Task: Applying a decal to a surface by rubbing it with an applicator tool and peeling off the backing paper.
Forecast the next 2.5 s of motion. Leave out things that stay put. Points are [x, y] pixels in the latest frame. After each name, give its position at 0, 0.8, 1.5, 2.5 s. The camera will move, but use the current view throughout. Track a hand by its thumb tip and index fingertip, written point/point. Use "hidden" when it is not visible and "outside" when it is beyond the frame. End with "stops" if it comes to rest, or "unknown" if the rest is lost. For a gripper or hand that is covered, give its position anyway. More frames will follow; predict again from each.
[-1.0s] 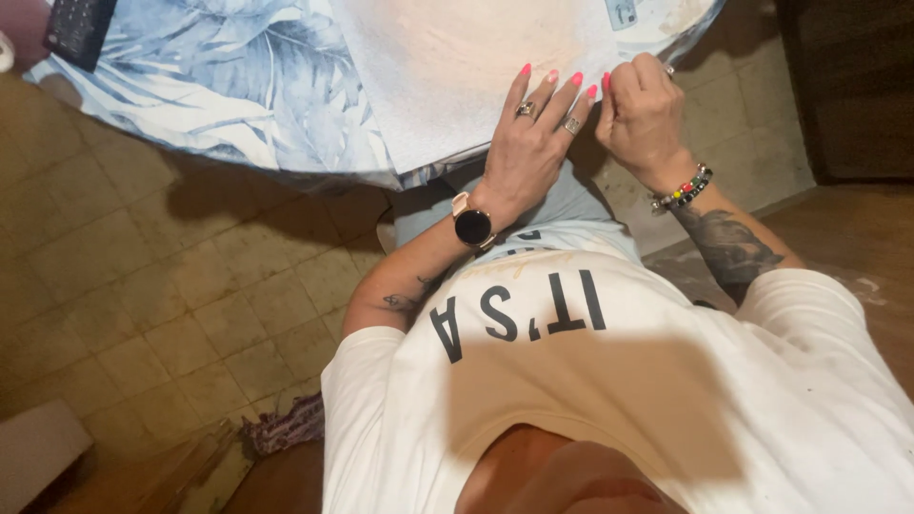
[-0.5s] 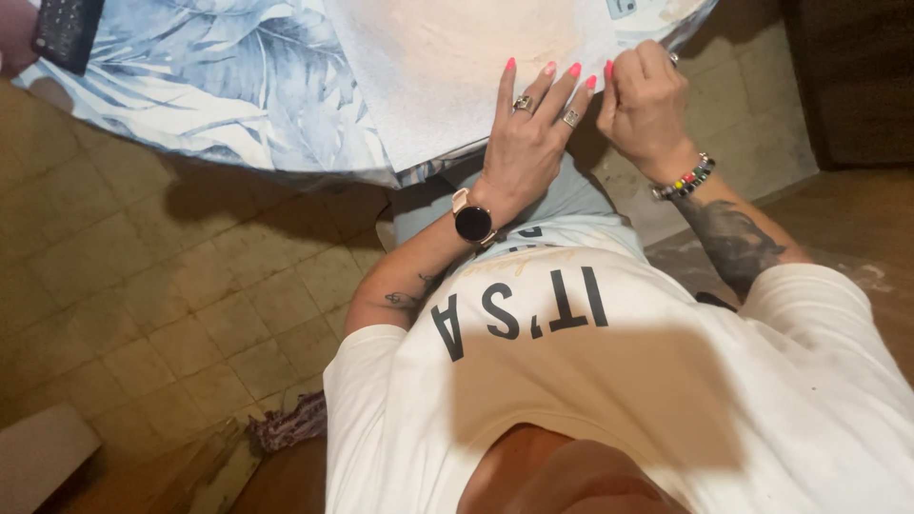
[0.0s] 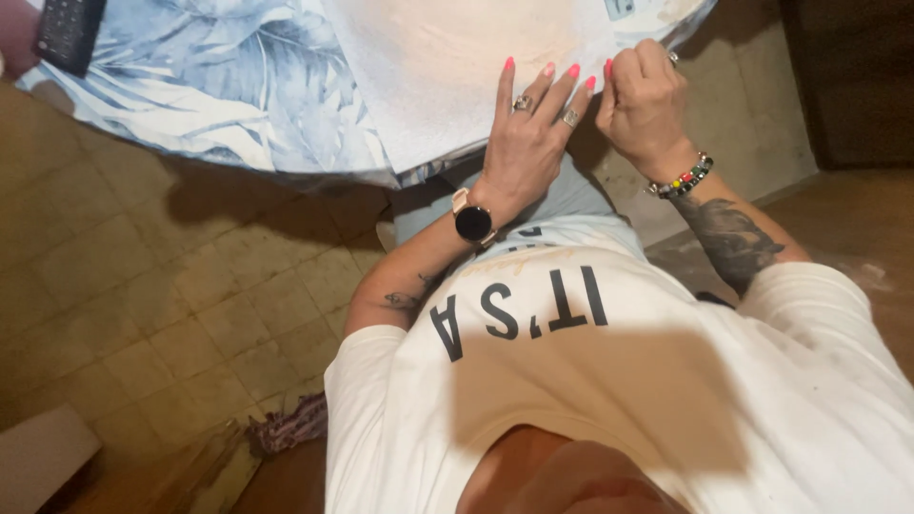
left hand: [558, 118]/[588, 80] [592, 123]/[593, 68] [603, 84]/[607, 59] [512, 141]/[494, 93]
right hand: [614, 66]/[628, 85] [614, 49]/[615, 88] [619, 54]/[612, 88] [512, 69]/[540, 71]

